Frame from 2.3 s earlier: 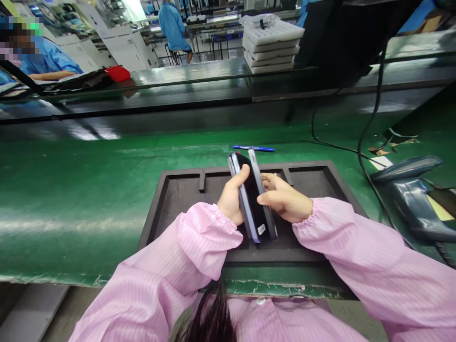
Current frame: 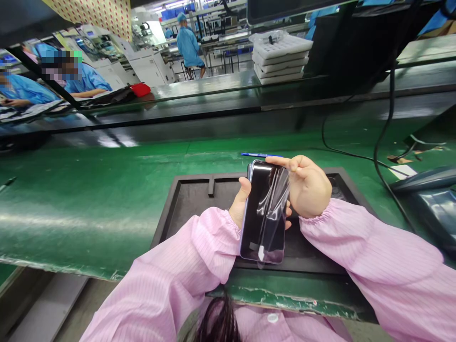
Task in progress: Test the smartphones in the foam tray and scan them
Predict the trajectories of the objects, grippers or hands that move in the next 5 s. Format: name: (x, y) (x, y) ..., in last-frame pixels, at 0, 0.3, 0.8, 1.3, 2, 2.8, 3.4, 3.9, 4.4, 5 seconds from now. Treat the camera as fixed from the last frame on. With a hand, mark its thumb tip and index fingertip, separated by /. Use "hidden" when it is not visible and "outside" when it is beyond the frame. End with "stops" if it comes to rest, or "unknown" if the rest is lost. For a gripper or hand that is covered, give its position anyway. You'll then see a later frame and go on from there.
purple-edged smartphone with film: (265, 212) (262, 213) (264, 214) (263, 214) (266, 211) (284, 213) (294, 221) stops
light-edged smartphone with film: hidden hidden hidden hidden hidden (243, 192) (258, 211) (259, 215) stops
left hand: (240, 175)/(288, 193) (239, 175)/(285, 191) (239, 179)/(287, 193) (236, 180)/(285, 195) (241, 174)/(284, 186) (212, 165)/(256, 169) (240, 176)/(278, 192) (232, 179)/(286, 196) unknown
right hand: (290, 167)/(286, 167) (297, 163)/(299, 169) (297, 164)/(302, 168) (295, 166)/(289, 169) (272, 179)/(271, 181) (277, 182)/(277, 175) (256, 170)/(248, 166) (288, 170)/(292, 179) (294, 164)/(297, 174) (294, 164)/(296, 173)

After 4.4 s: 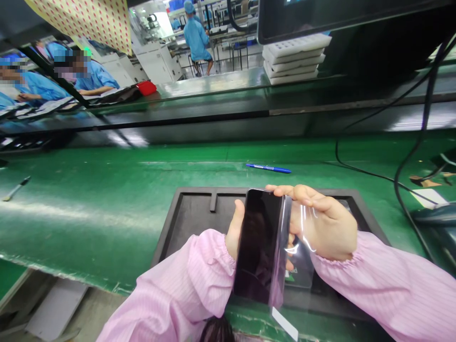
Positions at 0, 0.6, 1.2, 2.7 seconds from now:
light-edged smartphone with film: (259, 247) (259, 247) (260, 245) (244, 213)
right hand: (304, 197)/(306, 208) (304, 196)/(306, 205) (304, 196)/(307, 204) (297, 237)/(300, 209)

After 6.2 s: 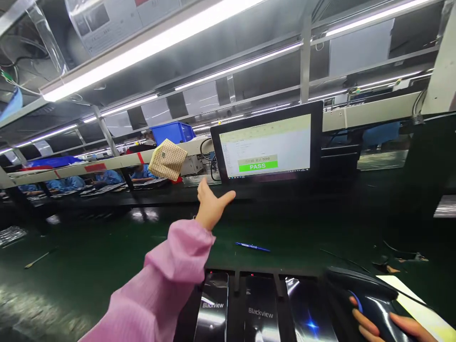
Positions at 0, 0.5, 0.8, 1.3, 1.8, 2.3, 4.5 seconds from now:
black foam tray: (242, 312) (242, 312) (242, 312) (264, 341) (265, 340) (266, 338) (261, 334)
handheld barcode scanner: hidden hidden (407, 331) outside outside outside hidden
left hand: (234, 194)/(210, 175) (241, 180)/(213, 170) (188, 257)/(184, 246) (176, 326)/(175, 290) unknown

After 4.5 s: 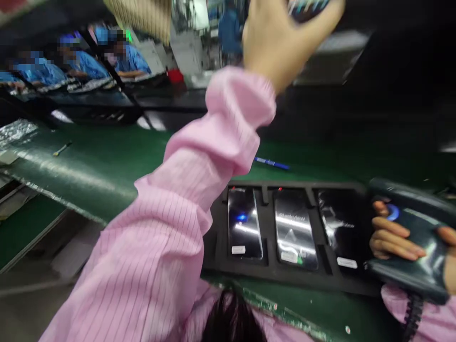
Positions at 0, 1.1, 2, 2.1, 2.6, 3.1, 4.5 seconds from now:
black foam tray: (271, 233) (271, 233) (271, 233) (271, 233) (262, 223) (261, 222) (255, 223)
handheld barcode scanner: hidden (410, 233) (421, 245) (415, 263) outside outside outside

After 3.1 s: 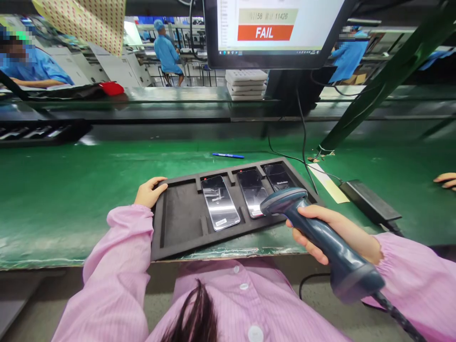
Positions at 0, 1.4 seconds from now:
handheld barcode scanner: (321, 234) (357, 221)
right hand: (293, 211)/(290, 227) (327, 200)/(327, 213)

